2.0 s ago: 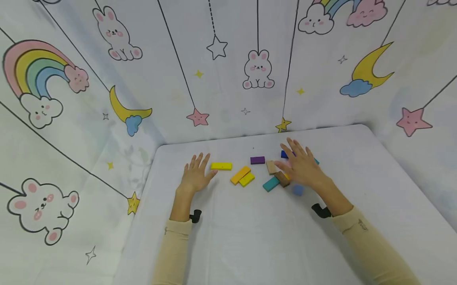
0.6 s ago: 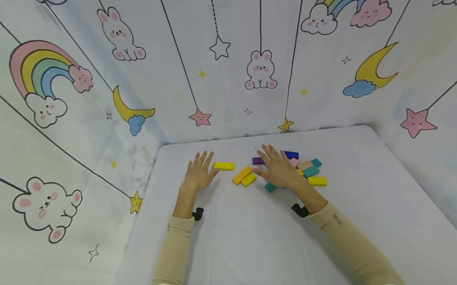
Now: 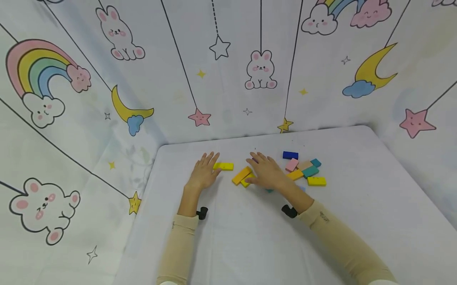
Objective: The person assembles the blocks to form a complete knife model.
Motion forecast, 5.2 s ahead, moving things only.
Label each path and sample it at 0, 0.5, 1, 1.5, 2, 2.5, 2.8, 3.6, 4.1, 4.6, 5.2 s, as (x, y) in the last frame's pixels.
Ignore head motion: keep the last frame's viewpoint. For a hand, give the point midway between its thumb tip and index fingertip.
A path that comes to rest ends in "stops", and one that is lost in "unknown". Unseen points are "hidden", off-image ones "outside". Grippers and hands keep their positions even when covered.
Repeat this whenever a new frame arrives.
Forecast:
long orange block: (242, 176) (242, 176) (242, 175) (241, 175) (241, 175) (242, 173) (242, 171) (244, 169) stops
right hand: (248, 171) (244, 175) (239, 181) (239, 179) (240, 177) (241, 174) (242, 172) (244, 168) (242, 165) stops

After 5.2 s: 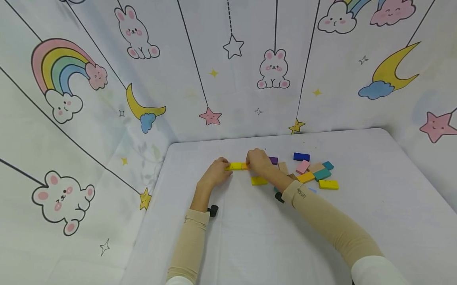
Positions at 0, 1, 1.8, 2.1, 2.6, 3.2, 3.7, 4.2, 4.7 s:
right hand: (249, 164) (249, 165) (253, 162) (260, 160) (269, 160) (276, 160) (277, 160) stops

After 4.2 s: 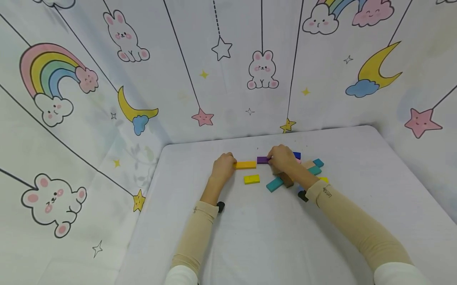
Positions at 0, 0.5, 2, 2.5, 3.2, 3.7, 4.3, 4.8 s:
left hand: (236, 164) (236, 164) (236, 164) (239, 165) (250, 169) (254, 166) stops

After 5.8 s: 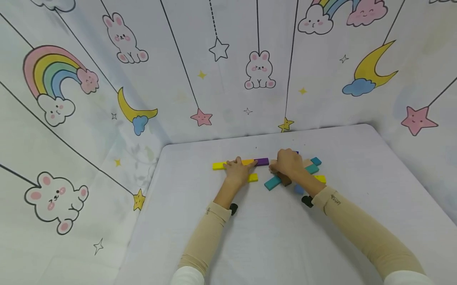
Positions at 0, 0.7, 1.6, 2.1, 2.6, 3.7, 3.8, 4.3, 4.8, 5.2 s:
right hand: (276, 167) (280, 165) (279, 158) (277, 158) (277, 158) (282, 157) (283, 157) (289, 158) (295, 162) (296, 161)

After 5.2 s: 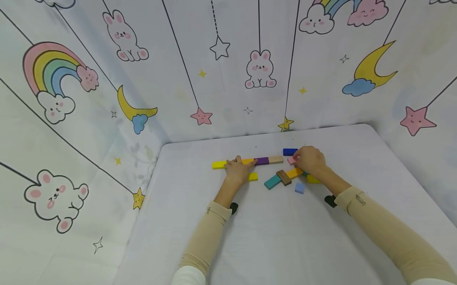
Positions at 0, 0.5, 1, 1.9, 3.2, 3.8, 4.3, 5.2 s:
left hand: (253, 166) (253, 166) (253, 166) (254, 165) (247, 164) (241, 163) (238, 166) (238, 166)
right hand: (296, 161) (294, 158) (292, 157) (293, 158) (274, 165) (263, 168) (256, 174) (253, 177)

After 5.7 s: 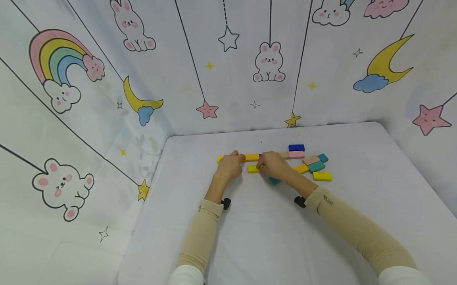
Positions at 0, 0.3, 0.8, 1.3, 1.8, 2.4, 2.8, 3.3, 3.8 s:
right hand: (259, 170) (260, 168) (261, 166) (261, 165) (261, 164) (260, 164) (261, 164) (267, 163) (274, 163)

